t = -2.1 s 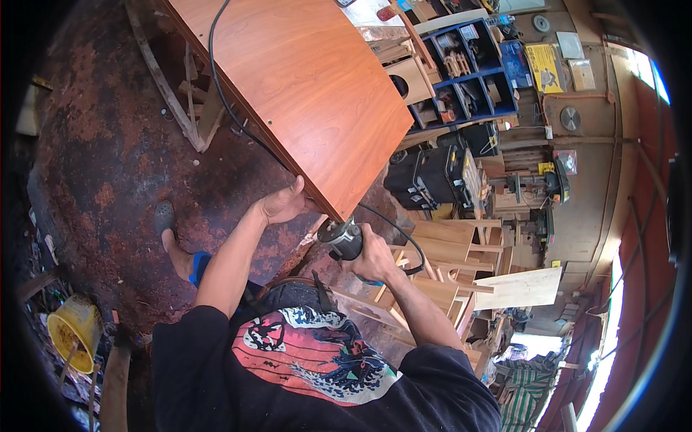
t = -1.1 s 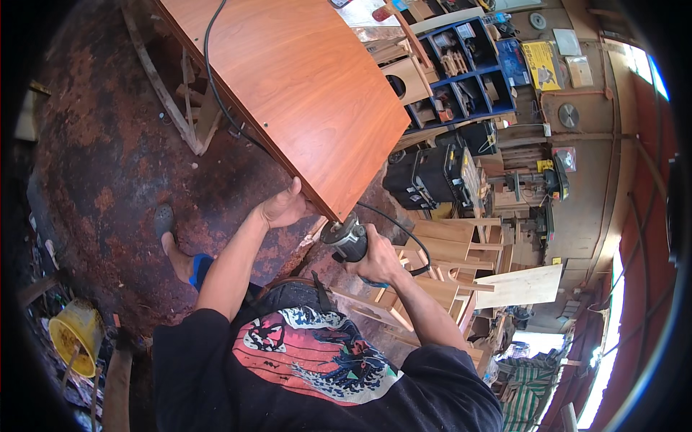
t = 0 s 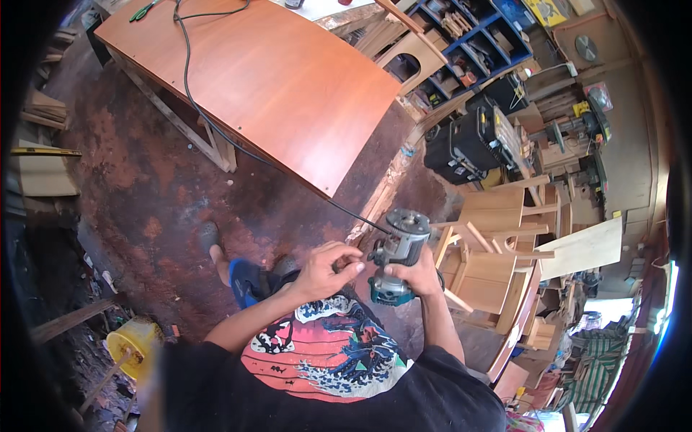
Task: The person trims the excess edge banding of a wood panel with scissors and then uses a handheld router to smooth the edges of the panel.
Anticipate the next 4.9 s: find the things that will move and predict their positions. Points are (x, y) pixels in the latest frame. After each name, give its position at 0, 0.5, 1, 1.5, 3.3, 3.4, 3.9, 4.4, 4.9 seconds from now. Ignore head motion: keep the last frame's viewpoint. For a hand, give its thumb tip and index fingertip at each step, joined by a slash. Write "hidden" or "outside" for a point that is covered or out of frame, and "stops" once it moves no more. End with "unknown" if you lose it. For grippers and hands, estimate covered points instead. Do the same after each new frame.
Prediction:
teal and silver handheld trim router: (400, 255) (410, 251) (410, 256) (408, 266) (331, 289) (316, 292) (278, 297) (273, 290) (270, 287)
left hand: (360, 266)/(358, 253) (377, 286)/(375, 257) (375, 292)/(372, 262) (320, 207)/(309, 188) (322, 182)/(329, 178) (319, 179)/(328, 176) (321, 175)/(325, 170) (327, 176)/(325, 172) (328, 178)/(324, 174)
right hand: (388, 266)/(393, 235) (411, 245)/(406, 224) (413, 251)/(407, 227) (415, 262)/(408, 240) (341, 291)/(341, 268) (319, 295)/(321, 274) (279, 302)/(281, 285) (264, 288)/(281, 278) (261, 285)/(275, 273)

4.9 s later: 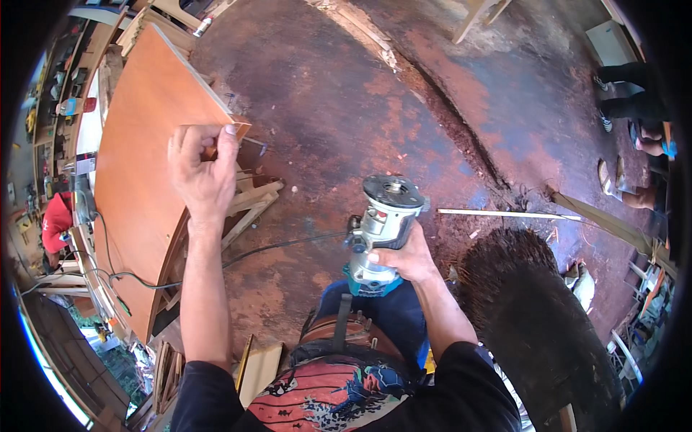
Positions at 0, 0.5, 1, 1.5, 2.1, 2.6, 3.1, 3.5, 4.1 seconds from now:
teal and silver handheld trim router: (382, 234) (377, 236) (378, 239) (377, 243) (383, 268) (386, 331) (366, 395) (348, 395) (386, 362)
left hand: (229, 127)/(221, 133) (234, 133)/(223, 128) (234, 126)/(219, 126) (213, 120)/(214, 126) (192, 158)/(189, 150) (199, 278)/(201, 265) (308, 409)/(333, 391) outside/(324, 411) (168, 231)/(172, 208)
right hand: (368, 254)/(370, 214) (369, 254)/(365, 213) (373, 256)/(367, 216) (372, 261)/(366, 221) (372, 296)/(365, 247) (378, 383)/(361, 304) outside/(334, 351) outside/(320, 357) (363, 397)/(364, 311)

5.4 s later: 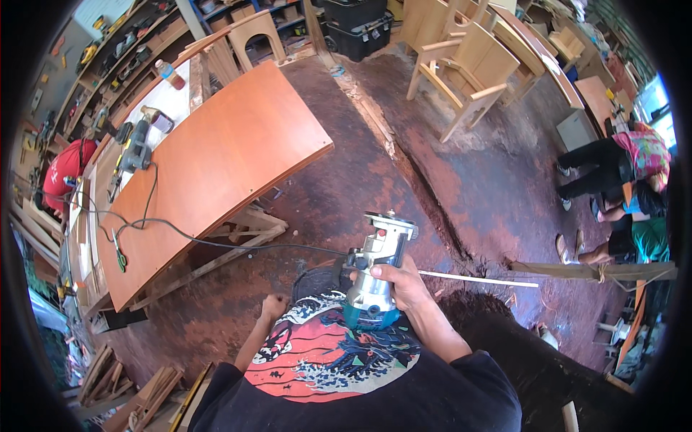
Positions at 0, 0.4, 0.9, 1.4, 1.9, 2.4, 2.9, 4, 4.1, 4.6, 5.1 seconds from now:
teal and silver handheld trim router: (377, 271) (371, 270) (372, 273) (362, 267) (259, 189) (179, 181) (122, 179) (114, 180) (118, 180) (98, 199) (98, 199)
left hand: (288, 296)/(285, 296) (296, 314)/(293, 314) (292, 302)/(290, 301) (297, 306)/(295, 304) (274, 300)/(275, 299) (229, 266)/(221, 264) (174, 290)/(170, 291) (129, 309)/(129, 308) (130, 310)/(129, 309) (132, 305)/(122, 299) (170, 290)/(167, 276)
right hand: (371, 269)/(365, 246) (367, 266)/(359, 248) (366, 270)/(360, 251) (358, 262)/(350, 242) (262, 156)/(256, 146) (167, 173)/(176, 167) (112, 178)/(121, 175) (107, 175)/(112, 176) (109, 173)/(117, 173) (101, 204)/(107, 196) (235, 323)/(242, 316)

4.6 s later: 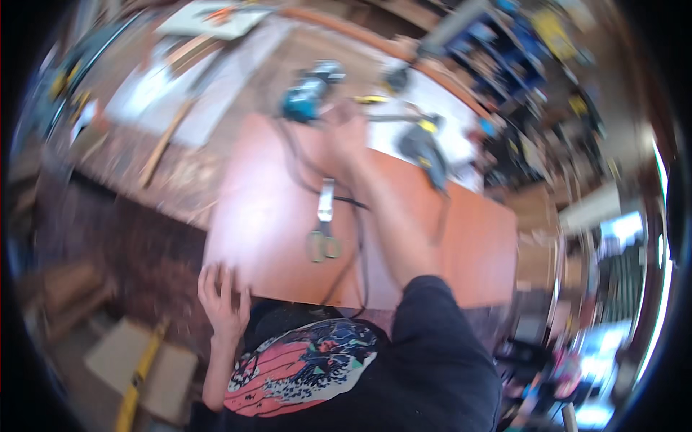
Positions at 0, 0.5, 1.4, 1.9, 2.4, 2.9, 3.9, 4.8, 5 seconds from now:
left hand: (244, 289)/(229, 269) (331, 306)/(355, 297) (319, 261)/(330, 246) (165, 60)/(164, 45) (309, 279)/(325, 259) (443, 293)/(455, 288) (509, 283)/(506, 281) (501, 282)/(505, 279) (500, 283)/(504, 281)
right hand: (320, 113)/(328, 110) (393, 366)/(400, 362) (340, 367)/(343, 363) (331, 358)/(334, 355) (331, 338)/(331, 338) (346, 352)/(345, 354) (345, 328)/(346, 325) (346, 334)/(347, 331) (346, 337)/(348, 334)

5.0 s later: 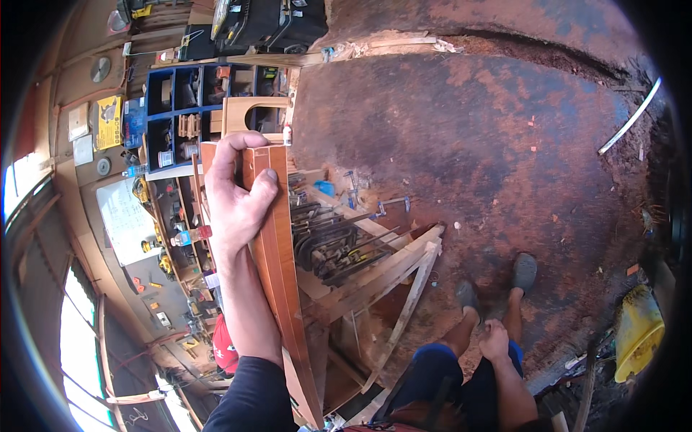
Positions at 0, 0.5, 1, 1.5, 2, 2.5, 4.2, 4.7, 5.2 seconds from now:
left hand: (269, 174)/(263, 144) (285, 180)/(276, 147) (282, 187)/(274, 158) (277, 182)/(273, 153) (280, 184)/(277, 155) (284, 182)/(282, 154) (284, 187)/(280, 146) (260, 169)/(279, 148) (260, 170)/(277, 144)
right hand: (486, 331)/(488, 324) (503, 285)/(506, 275) (494, 304)/(498, 296) (519, 302)/(523, 297) (428, 219)/(425, 207) (287, 153)/(295, 149) (354, 210)/(346, 189) (340, 214)/(342, 198) (339, 219)/(342, 203)

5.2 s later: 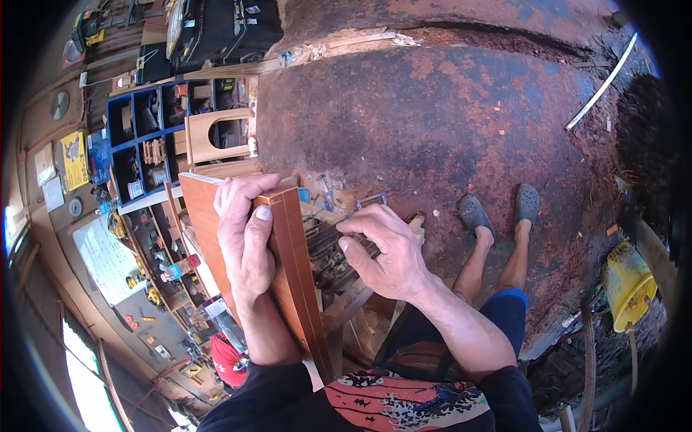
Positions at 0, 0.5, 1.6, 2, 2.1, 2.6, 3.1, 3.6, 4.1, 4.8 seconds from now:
left hand: (266, 210)/(275, 178) (262, 206)/(272, 176) (263, 208)/(273, 175) (276, 203)/(286, 176) (280, 204)/(280, 174) (337, 242)/(302, 212) (346, 269)/(306, 264) (504, 318)/(507, 318) (521, 289)/(522, 287) (510, 290)/(510, 286)
right hand: (346, 240)/(346, 225) (330, 239)/(328, 217) (320, 239)/(316, 211) (366, 237)/(361, 212) (393, 240)/(389, 215) (479, 219)/(478, 198) (320, 152)/(327, 142) (319, 113)/(325, 111) (300, 125)/(313, 126) (316, 112)/(322, 113)

